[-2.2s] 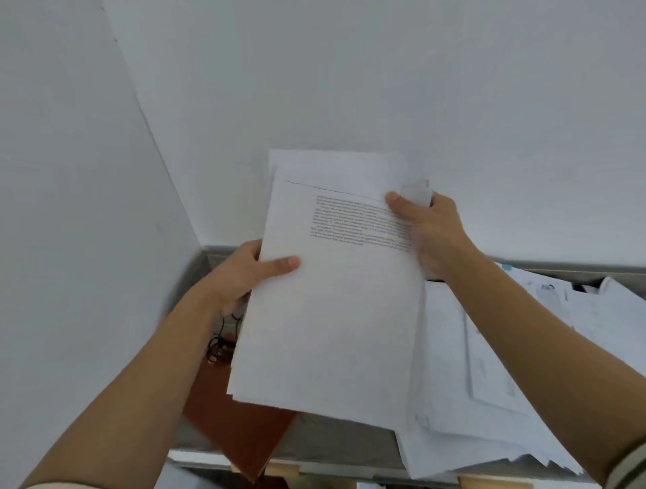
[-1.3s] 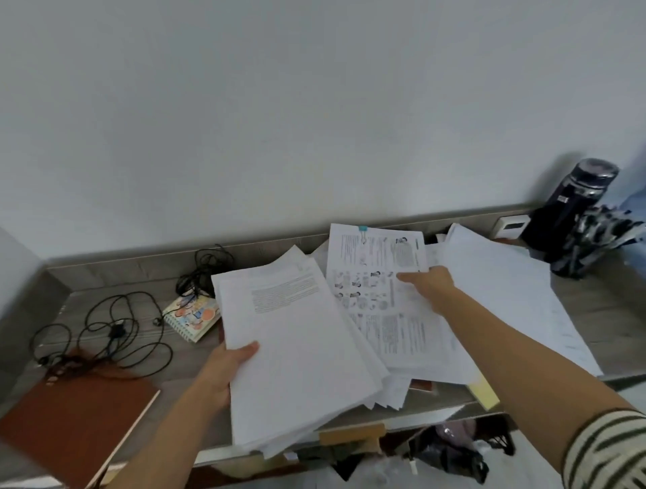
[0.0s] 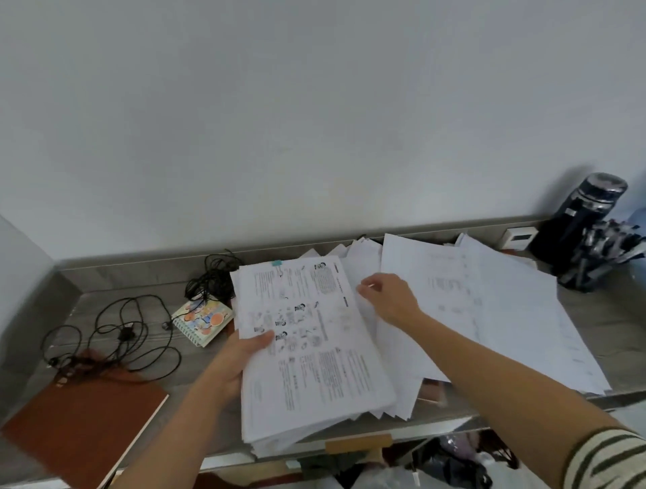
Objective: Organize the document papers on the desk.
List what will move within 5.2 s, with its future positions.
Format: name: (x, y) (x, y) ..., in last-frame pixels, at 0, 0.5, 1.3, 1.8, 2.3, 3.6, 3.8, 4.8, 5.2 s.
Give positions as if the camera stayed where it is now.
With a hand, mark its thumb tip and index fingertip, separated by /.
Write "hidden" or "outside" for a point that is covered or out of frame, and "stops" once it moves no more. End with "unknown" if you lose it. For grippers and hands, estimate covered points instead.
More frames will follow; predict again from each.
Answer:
stack of white papers: (311, 353) (314, 356) (313, 355) (327, 329) (359, 352) (359, 349) (357, 348) (362, 373) (359, 346)
sheets with a printed table: (439, 297) (436, 305) (317, 341) (358, 325) (409, 350) hidden hidden hidden hidden
blank white sheets: (520, 308) (520, 308) (520, 308) (494, 316) (500, 308) (364, 344) (364, 345) (374, 369) hidden
sheets with columns of words: (580, 353) (580, 353) (580, 353) (580, 353) (580, 353) (580, 353) (502, 315) (445, 262) (367, 340)
left hand: (278, 341)/(278, 326) (286, 347)/(288, 340) (264, 308)/(283, 325) (295, 300)/(300, 290) (332, 337)/(329, 330) (329, 325)/(324, 328) (330, 326)/(324, 328) (301, 304)/(317, 320) (332, 325)/(329, 326)
right hand: (358, 286)/(363, 287) (445, 293)/(451, 293) (331, 315)/(331, 314) (524, 304)/(542, 322) (529, 290)/(531, 285) (488, 296)/(503, 294) (537, 318)/(563, 336) (467, 260)/(457, 252) (386, 312)/(388, 318)

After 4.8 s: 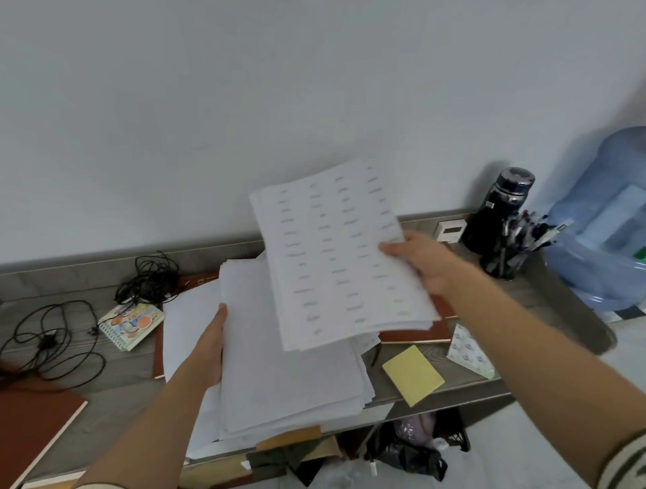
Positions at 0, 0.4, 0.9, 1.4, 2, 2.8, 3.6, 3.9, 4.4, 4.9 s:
stack of white papers: (291, 368) (286, 342) (180, 364) (182, 379) (185, 396) (187, 377) (194, 406) (191, 383) (188, 374) (187, 375)
sheets with columns of words: (338, 254) (280, 335) (174, 360) (173, 379) hidden hidden hidden hidden hidden hidden
blank white sheets: hidden hidden (283, 322) (273, 311) (188, 350) (193, 370) hidden hidden hidden hidden
blank white sheets: (361, 343) (361, 343) (361, 343) (361, 343) (361, 343) (303, 315) (139, 270) (171, 360) (173, 374) hidden
white sheets with faint print: hidden hidden hidden hidden hidden hidden (164, 387) (164, 387) (164, 387) (124, 329)
left hand: (226, 303)/(247, 318) (256, 322)/(259, 324) (145, 357)/(154, 343) (149, 385)/(156, 374) (74, 362)/(140, 358) (151, 370)/(154, 372) (102, 358)/(137, 363) (75, 368)/(134, 360) (144, 371)/(150, 370) (143, 375)/(149, 375)
right hand: (379, 252)/(372, 245) (313, 307)/(318, 312) (333, 285)/(349, 297) (279, 295)/(287, 293) (190, 313)/(196, 309) (353, 278)/(369, 285) (215, 207)/(222, 194) (201, 299)/(203, 292) (271, 280)/(281, 277) (262, 267)/(268, 271)

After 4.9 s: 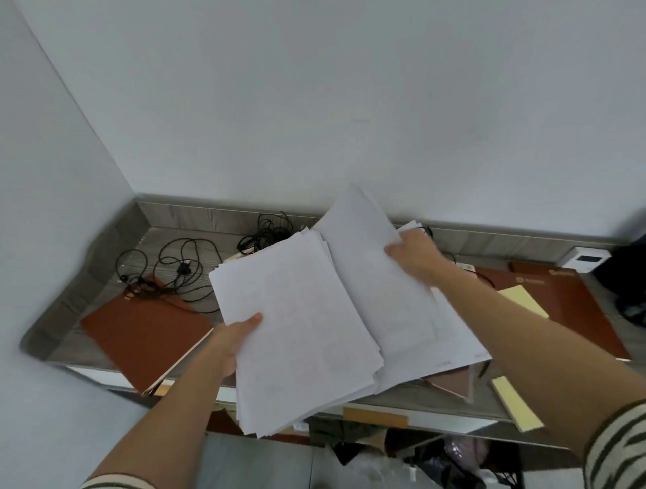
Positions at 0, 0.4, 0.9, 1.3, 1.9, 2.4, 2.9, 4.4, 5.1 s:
stack of white papers: (296, 331) (296, 357) (295, 334) (299, 335) (297, 333) (305, 338) (306, 335) (357, 227) (354, 218)
white sheets with faint print: (378, 277) (344, 229) (278, 324) (296, 328) hidden hidden hidden hidden hidden
white sheets with faint pictures: (449, 343) (449, 343) (449, 343) (413, 305) (416, 270) (296, 303) (287, 320) hidden hidden
left hand: (264, 319)/(263, 321) (236, 293)/(257, 306) (219, 293)/(255, 299) (267, 317)/(264, 320) (267, 317)/(265, 321) (222, 290)/(257, 303) (267, 314)/(269, 311) (349, 238)/(323, 207) (345, 244)/(334, 220)
right hand: (388, 249)/(391, 255) (371, 200)/(371, 203) (312, 295)/(313, 290) (424, 276)/(441, 281) (436, 248)/(434, 244) (333, 279)/(331, 271) (328, 296)/(345, 288) (403, 227)/(399, 211) (394, 229)/(395, 210)

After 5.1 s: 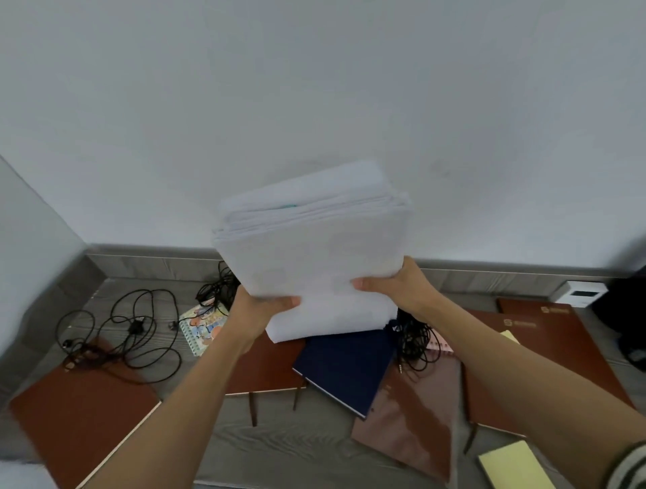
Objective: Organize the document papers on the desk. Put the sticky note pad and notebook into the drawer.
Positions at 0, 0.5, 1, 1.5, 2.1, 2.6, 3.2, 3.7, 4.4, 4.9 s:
stack of white papers: (321, 262) (401, 344) outside outside outside outside outside outside stops
yellow-green sticky note pad: (516, 469) (516, 469) (516, 469) (516, 469) (516, 469) (516, 469) (516, 469) (516, 469) outside outside
left hand: (301, 304)/(290, 275) (372, 336)/(372, 302) outside outside outside outside/(484, 479) outside outside outside outside
right hand: (354, 285)/(355, 261) (422, 328)/(414, 313) outside outside outside outside outside outside outside outside

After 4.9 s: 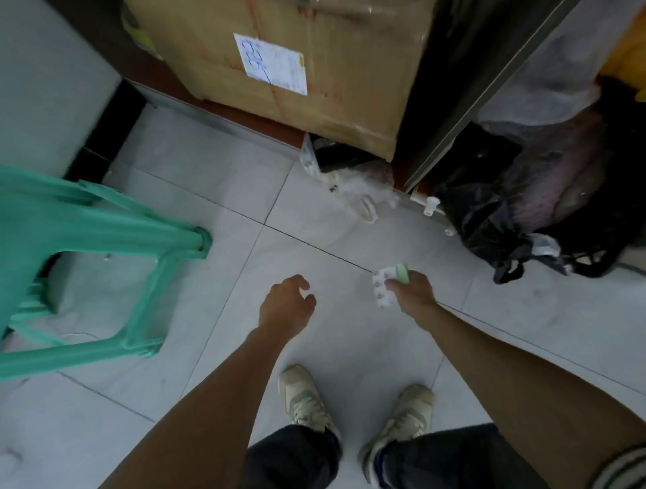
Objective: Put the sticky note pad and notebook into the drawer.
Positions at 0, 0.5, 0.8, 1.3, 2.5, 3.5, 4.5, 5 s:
yellow-green sticky note pad: (390, 284) (336, 84) hidden hidden hidden hidden hidden hidden

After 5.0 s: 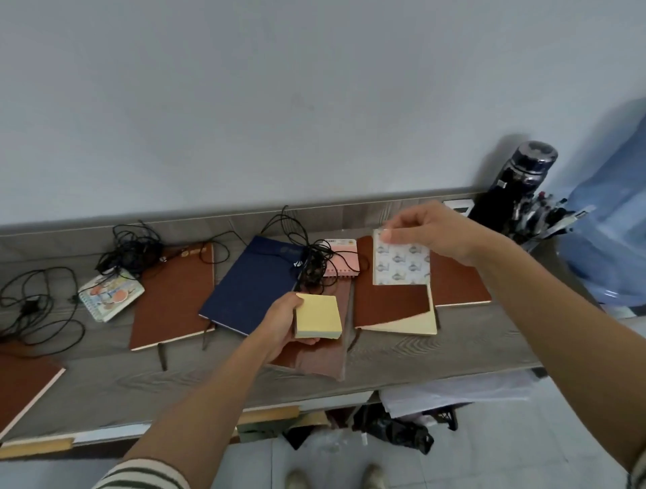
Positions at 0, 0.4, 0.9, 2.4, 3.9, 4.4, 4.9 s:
yellow-green sticky note pad: (318, 334) (318, 333) (319, 334) (303, 339) hidden hidden hidden
yellow sticky note pad: (317, 315) (315, 314) (319, 326) (306, 337) hidden hidden hidden
white patterned sticky note pad: (401, 258) (341, 293) (318, 308) (298, 316) outside (43, 344) (57, 351)
small pink spiral notebook: (341, 258) (341, 258) (341, 258) (331, 300) (32, 341) (68, 335) (106, 345)
small cartoon spiral notebook: (110, 293) (110, 293) (110, 293) (110, 293) (61, 273) (49, 302) (90, 307)
left hand: (299, 301)/(308, 302) (296, 297)/(310, 303) (295, 288)/(315, 297) (287, 307)/(299, 299) outside/(11, 339) (36, 317)/(49, 313) (63, 322)/(71, 315)
right hand: (382, 239)/(389, 246) (338, 277)/(331, 283) (324, 294)/(333, 285) (325, 273)/(319, 275) (73, 271)/(80, 265) (52, 315)/(49, 309) (100, 301)/(108, 298)

